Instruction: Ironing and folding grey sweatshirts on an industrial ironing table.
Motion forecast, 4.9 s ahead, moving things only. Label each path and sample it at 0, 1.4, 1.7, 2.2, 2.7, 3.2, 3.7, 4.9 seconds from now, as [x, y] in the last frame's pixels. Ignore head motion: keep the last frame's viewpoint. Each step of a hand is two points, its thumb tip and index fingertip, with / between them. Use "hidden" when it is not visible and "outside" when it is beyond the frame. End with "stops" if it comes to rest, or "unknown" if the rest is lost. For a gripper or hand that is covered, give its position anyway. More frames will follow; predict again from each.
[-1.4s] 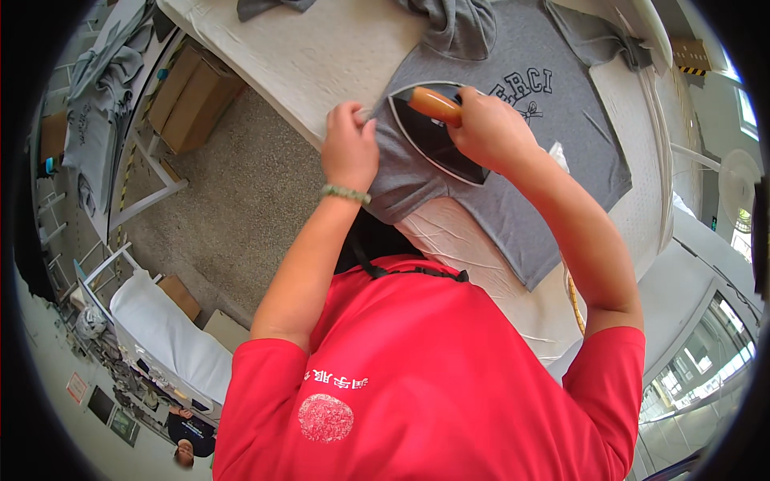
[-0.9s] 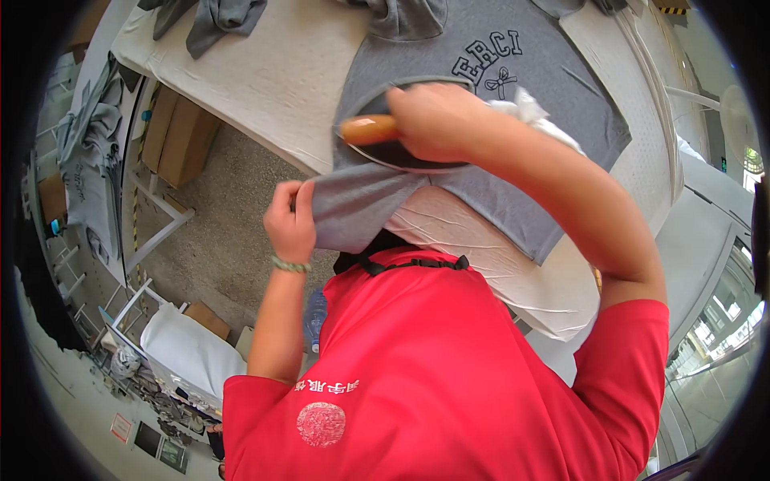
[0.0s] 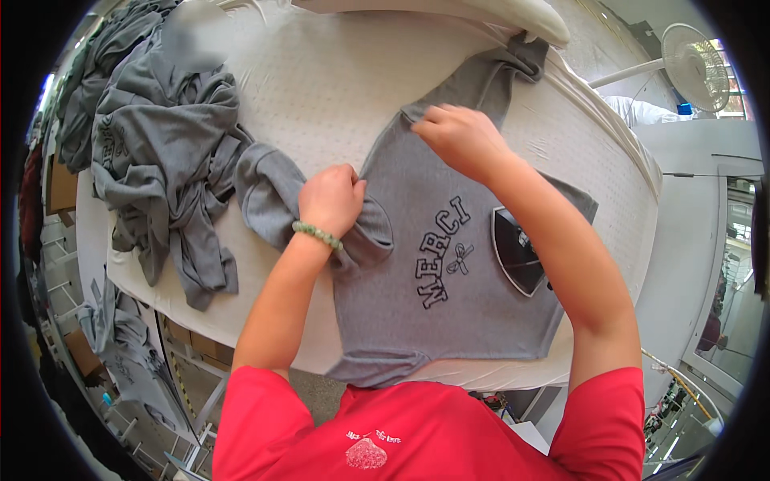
black steam iron with wooden handle: [520, 249] [520, 249] [520, 249] [518, 246] [413, 141] [370, 180] [475, 192] [498, 269]
grey MERCI hoodie: [451, 255] [449, 254] [453, 255] [452, 251] [450, 259] [446, 265] [453, 259] [453, 235]
left hand: [363, 183]/[350, 184] [361, 177]/[374, 145] [354, 177]/[398, 121] [348, 177]/[390, 125] [351, 184]/[362, 168] [323, 201]/[322, 201] [361, 164]/[349, 146] [419, 91]/[412, 83]
right hand: [430, 134]/[429, 130] [399, 106]/[400, 104] [472, 92]/[474, 65] [528, 249]/[546, 230] [419, 120]/[437, 120] [374, 179]/[384, 177] [489, 180]/[502, 174] [508, 285]/[525, 260]

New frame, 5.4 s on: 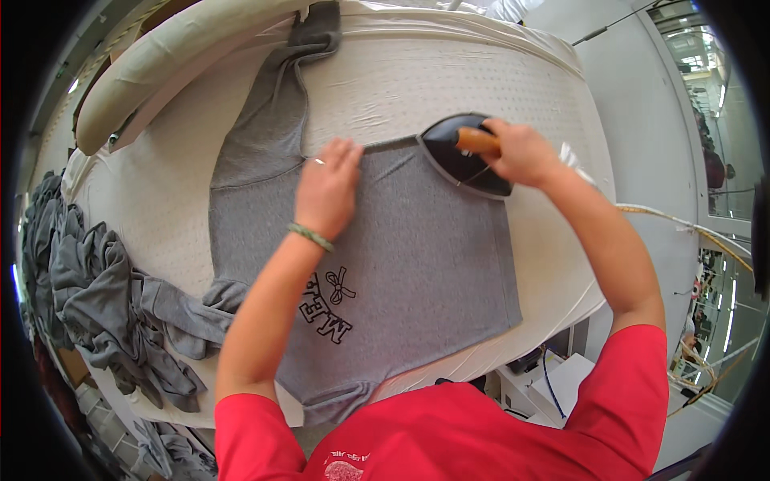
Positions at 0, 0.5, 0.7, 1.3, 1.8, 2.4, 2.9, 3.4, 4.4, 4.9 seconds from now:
black steam iron with wooden handle: [469, 154] [419, 141] [356, 153] [485, 141] [510, 254] [503, 330] [517, 278] [513, 237] [510, 321] [473, 341]
grey MERCI hoodie: [367, 259] [363, 258] [361, 263] [372, 267] [372, 267] [363, 268] [368, 278] stops
left hand: [356, 171]/[358, 151] [297, 155]/[290, 153] [285, 153]/[281, 140] [503, 312]/[499, 272] [512, 341]/[516, 311] [363, 386]/[361, 376] [502, 330]/[503, 313] [507, 340]/[510, 325] [467, 353]/[470, 343] [392, 381]/[393, 374]
right hand: [484, 152]/[485, 127] [427, 140]/[433, 127] [351, 152]/[367, 140] [477, 124]/[484, 115] [504, 248]/[512, 230] [505, 330]/[511, 309] [518, 258]/[521, 238] [507, 218]/[504, 187] [522, 315]/[518, 292] [485, 343]/[483, 320]

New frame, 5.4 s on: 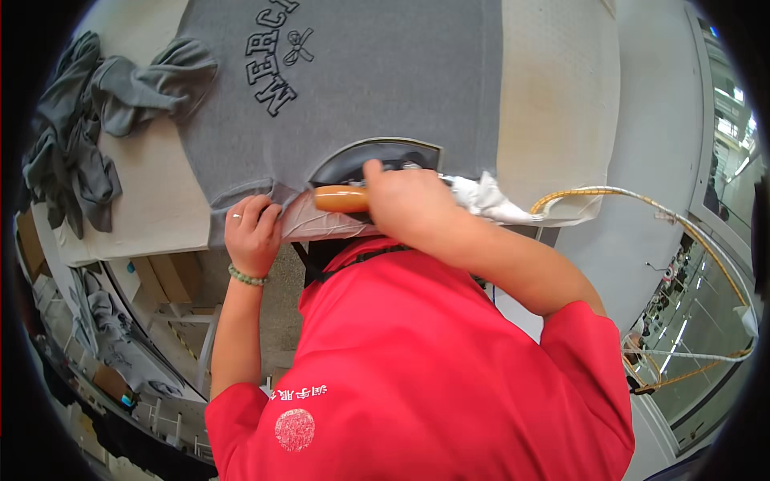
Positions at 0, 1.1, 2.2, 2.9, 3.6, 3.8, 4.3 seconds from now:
black steam iron with wooden handle: [367, 180] [487, 105] [558, 91] stops
grey MERCI hoodie: [337, 78] [347, 55] [296, 185] [217, 228] [121, 448] [127, 464] [118, 409]
left hand: [272, 217]/[275, 208] [316, 185]/[292, 168] [255, 306]/[264, 305] [193, 308]/[200, 304] [177, 470]/[178, 472] [180, 471]/[180, 473] [137, 427]/[136, 433]
right hand: [383, 201]/[391, 179] [486, 111]/[490, 93] [294, 38]/[280, 29] [214, 94]/[224, 81] [50, 347]/[45, 340] [62, 379]/[55, 370] unknown

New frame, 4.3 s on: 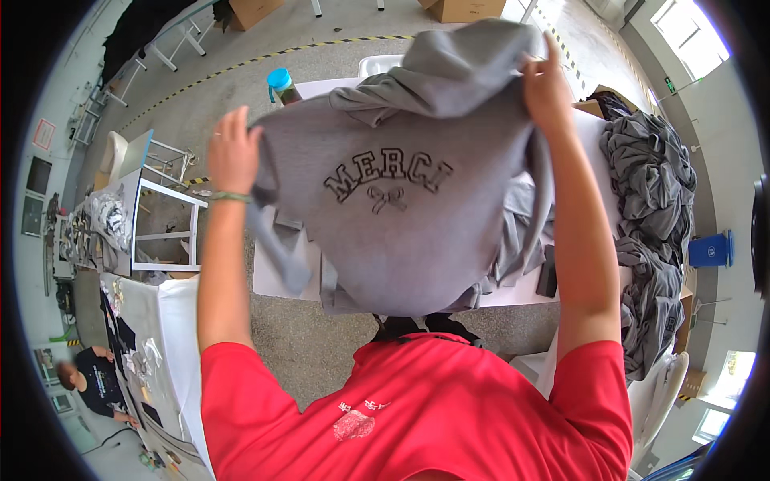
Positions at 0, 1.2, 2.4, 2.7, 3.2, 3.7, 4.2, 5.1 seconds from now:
grey MERCI hoodie: [391, 198] [402, 207] [541, 326] stops
grey MERCI hoodie: hidden hidden hidden hidden [654, 417] [656, 355] outside [576, 476]
crumpled grey hoodie: hidden hidden hidden hidden hidden hidden [620, 454] [659, 389]
left hand: [256, 129]/[243, 111] [388, 228]/[387, 215] outside unknown
right hand: [524, 62]/[542, 53] [474, 315]/[478, 321] [441, 451]/[436, 450] [404, 451]/[399, 450] [447, 468]/[443, 466] [468, 479]/[464, 478] outside outside

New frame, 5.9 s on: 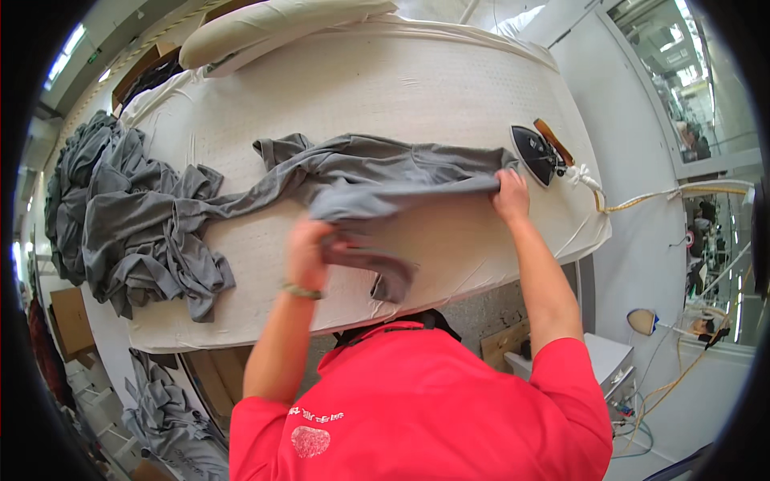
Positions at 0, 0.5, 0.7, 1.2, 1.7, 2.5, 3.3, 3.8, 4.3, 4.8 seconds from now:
grey MERCI hoodie: [373, 180] [310, 217] [340, 217] [333, 208] [419, 201] [369, 229] [371, 233] [337, 196] [380, 222] [382, 219]
left hand: [319, 231]/[328, 223] [230, 119]/[208, 81] [340, 218]/[351, 194] [388, 230]/[393, 216] [314, 255]/[298, 245] [263, 192]/[271, 185] [309, 233]/[304, 214] [339, 209]/[336, 202] [425, 261]/[424, 259] [443, 187]/[439, 167]
right hand: [495, 186]/[498, 167] [518, 225]/[513, 198] [515, 248]/[517, 231] [512, 248]/[521, 237] [611, 176]/[628, 167] [583, 272]/[590, 263] [554, 175]/[552, 166] [488, 87]/[482, 82] [493, 168]/[488, 160] [464, 155]/[471, 145]

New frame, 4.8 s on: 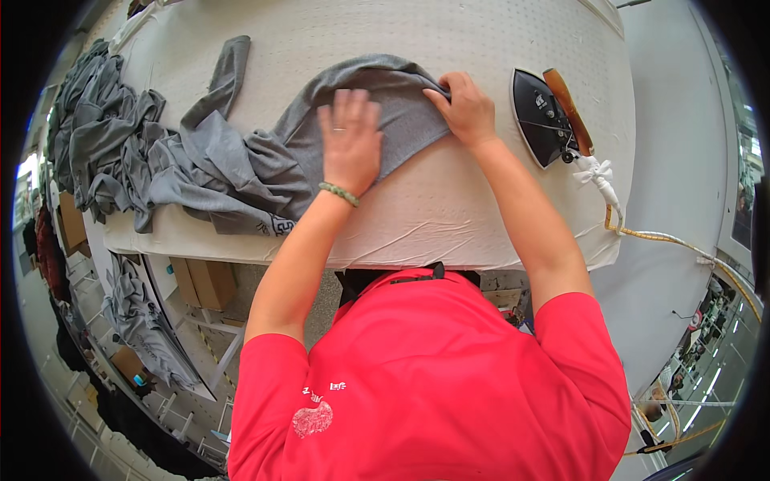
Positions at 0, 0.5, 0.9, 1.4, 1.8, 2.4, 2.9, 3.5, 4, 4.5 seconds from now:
black steam iron with wooden handle: [549, 117] [549, 117] [530, 106] [501, 166] [450, 138] [413, 176] [392, 114] [477, 152] [529, 175] [357, 186]
grey MERCI hoodie: [283, 162] [295, 153] [276, 164] [276, 164] [276, 164] [276, 164] [263, 167] [250, 158] [264, 169] [219, 181]
left hand: [378, 133]/[376, 106] [431, 157]/[444, 117] [434, 156]/[445, 115] [438, 181]/[438, 138] [388, 219]/[376, 183] [271, 131]/[263, 125] [280, 114]/[274, 121] [302, 134]/[295, 120] [423, 119]/[419, 103] [249, 248]/[247, 236]
right hand: [427, 95]/[443, 85] [452, 120]/[461, 123] [549, 112]/[568, 101] [518, 156]/[523, 146] [453, 144]/[465, 131] [412, 175]/[427, 153] [385, 109]/[401, 102] [479, 135]/[495, 131] [539, 168]/[546, 177] [353, 202]/[352, 167]

